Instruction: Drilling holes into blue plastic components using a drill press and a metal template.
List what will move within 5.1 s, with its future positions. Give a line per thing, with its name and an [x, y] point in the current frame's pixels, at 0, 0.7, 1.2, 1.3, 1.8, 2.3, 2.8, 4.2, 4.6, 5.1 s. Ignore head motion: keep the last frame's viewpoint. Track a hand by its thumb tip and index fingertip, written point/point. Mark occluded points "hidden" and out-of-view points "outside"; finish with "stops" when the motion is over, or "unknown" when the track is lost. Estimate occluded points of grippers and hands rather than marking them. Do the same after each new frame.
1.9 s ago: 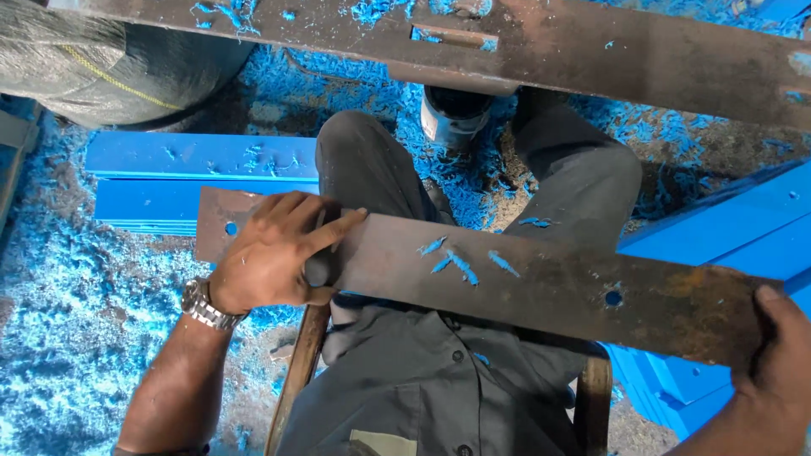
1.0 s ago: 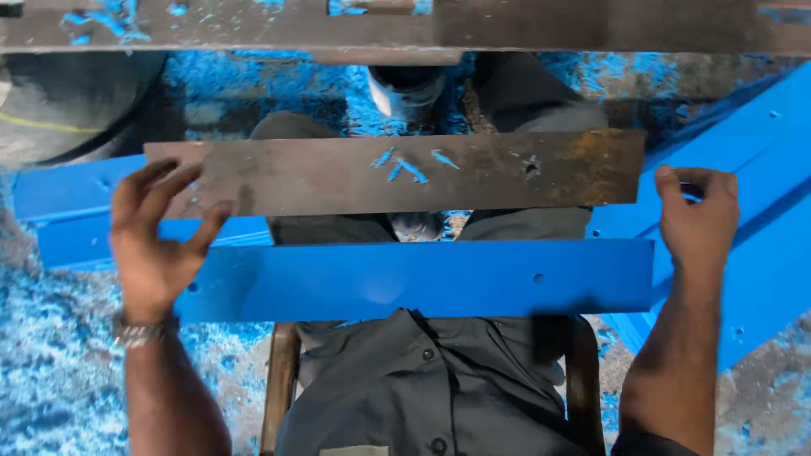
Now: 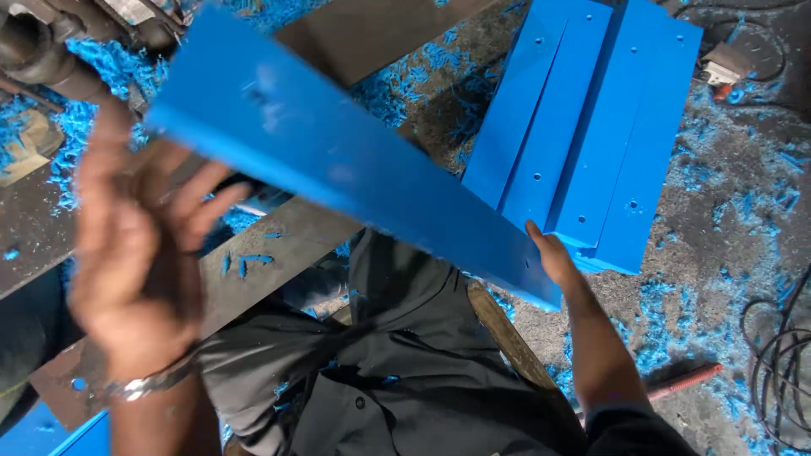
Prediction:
blue plastic strip with holes: [380, 184] [560, 172] [554, 165] [553, 158] [556, 154] [555, 143] [550, 114] hidden hidden hidden
plain blue plastic strip: hidden hidden hidden hidden hidden hidden hidden [146, 434] [166, 425] outside
left hand: [128, 216]/[132, 129] [410, 258]/[425, 248] [400, 260]/[415, 249] [399, 262]/[415, 250] [393, 266]/[409, 252] [380, 280]/[398, 264] [344, 301]/[359, 281] [266, 327]/[248, 377] [257, 345]/[270, 344] [160, 434]/[187, 408]
right hand: [531, 228]/[534, 251] [555, 267]/[544, 299] [549, 243]/[542, 271] [546, 238]/[539, 263] [532, 270]/[520, 287] [525, 262]/[504, 273] [520, 227]/[512, 224] [209, 317]/[206, 311] [198, 325]/[196, 319] [215, 362]/[233, 351]

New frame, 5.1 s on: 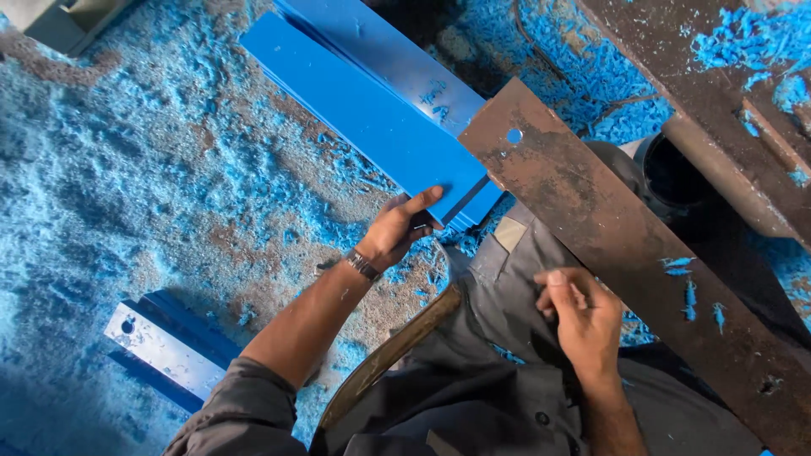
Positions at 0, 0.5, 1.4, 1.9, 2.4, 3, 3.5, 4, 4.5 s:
rusty metal template plate: [637, 257] [637, 257] [637, 257] [637, 257] [637, 257] [650, 267] [659, 270] [681, 279] [594, 323]
plain blue plastic strip: [361, 117] [357, 148] [506, 284] [619, 364] [585, 331] [621, 342] [621, 342] [621, 342] hidden
left hand: [437, 195]/[444, 199] [431, 225]/[439, 229] [373, 174]/[397, 173] [411, 170]/[416, 158] [431, 169]/[417, 135] [504, 107]/[485, 91] [507, 115]/[502, 96] [508, 98]/[507, 71] [441, 162]/[433, 138]
right hand: [562, 274]/[556, 274] [493, 230]/[475, 227] [649, 375]/[641, 374] outside outside outside outside unknown

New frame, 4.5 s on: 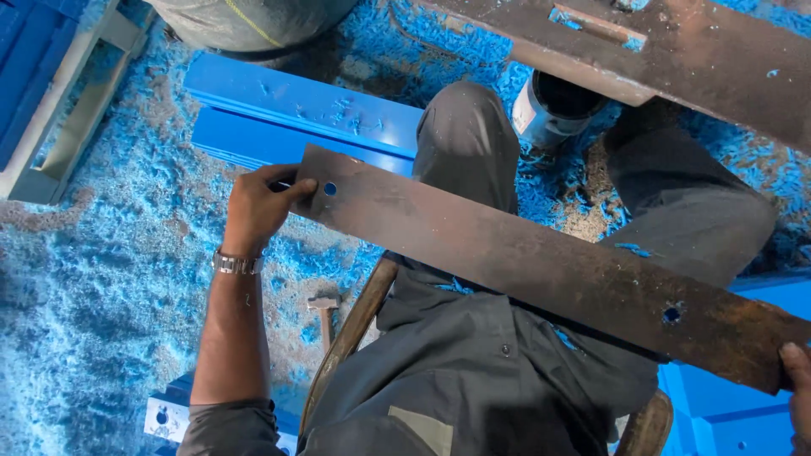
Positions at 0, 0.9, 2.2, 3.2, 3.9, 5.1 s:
rusty metal template plate: [532, 263] [523, 270] [527, 263] [502, 268] [497, 276] [492, 320]
left hand: [309, 183]/[301, 168] [314, 191]/[300, 175] [307, 165]/[294, 174] [290, 187]/[278, 191] [287, 160]/[288, 181] [196, 213]/[237, 218]
right hand: [784, 352]/[780, 350] [778, 363]/[774, 363] [786, 351]/[784, 350] [761, 341]/[770, 347] [753, 300]/[729, 325] outside/[775, 402]

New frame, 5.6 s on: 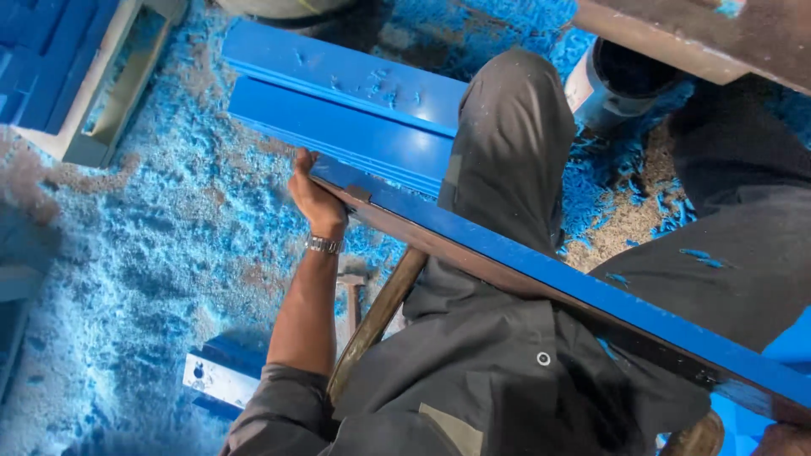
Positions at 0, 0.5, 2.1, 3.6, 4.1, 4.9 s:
rusty metal template plate: [539, 288] [545, 205] [500, 142] [553, 87] [552, 80] [556, 77]
left hand: [297, 162]/[317, 153] [277, 96]/[301, 136] [561, 176]/[595, 101] [670, 82]/outside [663, 81]/outside [654, 83]/outside

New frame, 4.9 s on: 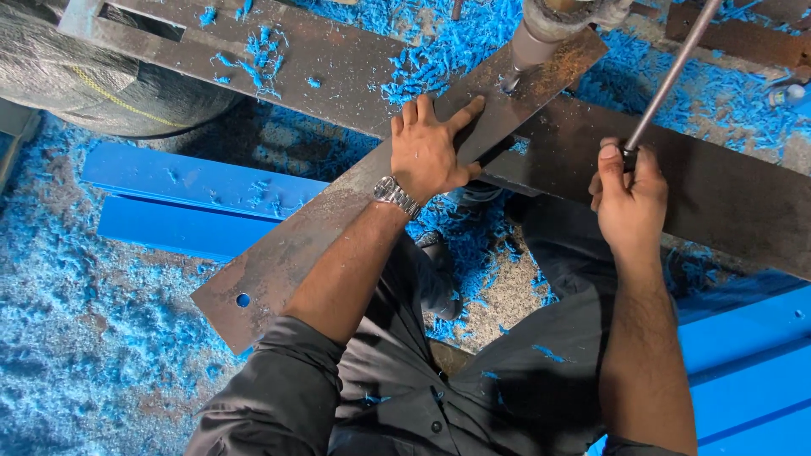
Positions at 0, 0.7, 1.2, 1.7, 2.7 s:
drill press feed handle: [668, 80] [660, 81] [659, 71] [663, 66] [674, 38]
right hand: [607, 148]/[603, 154] [597, 135]/[599, 142] [604, 122]/[609, 127] [604, 114]/[628, 113] [610, 80]/[658, 72]

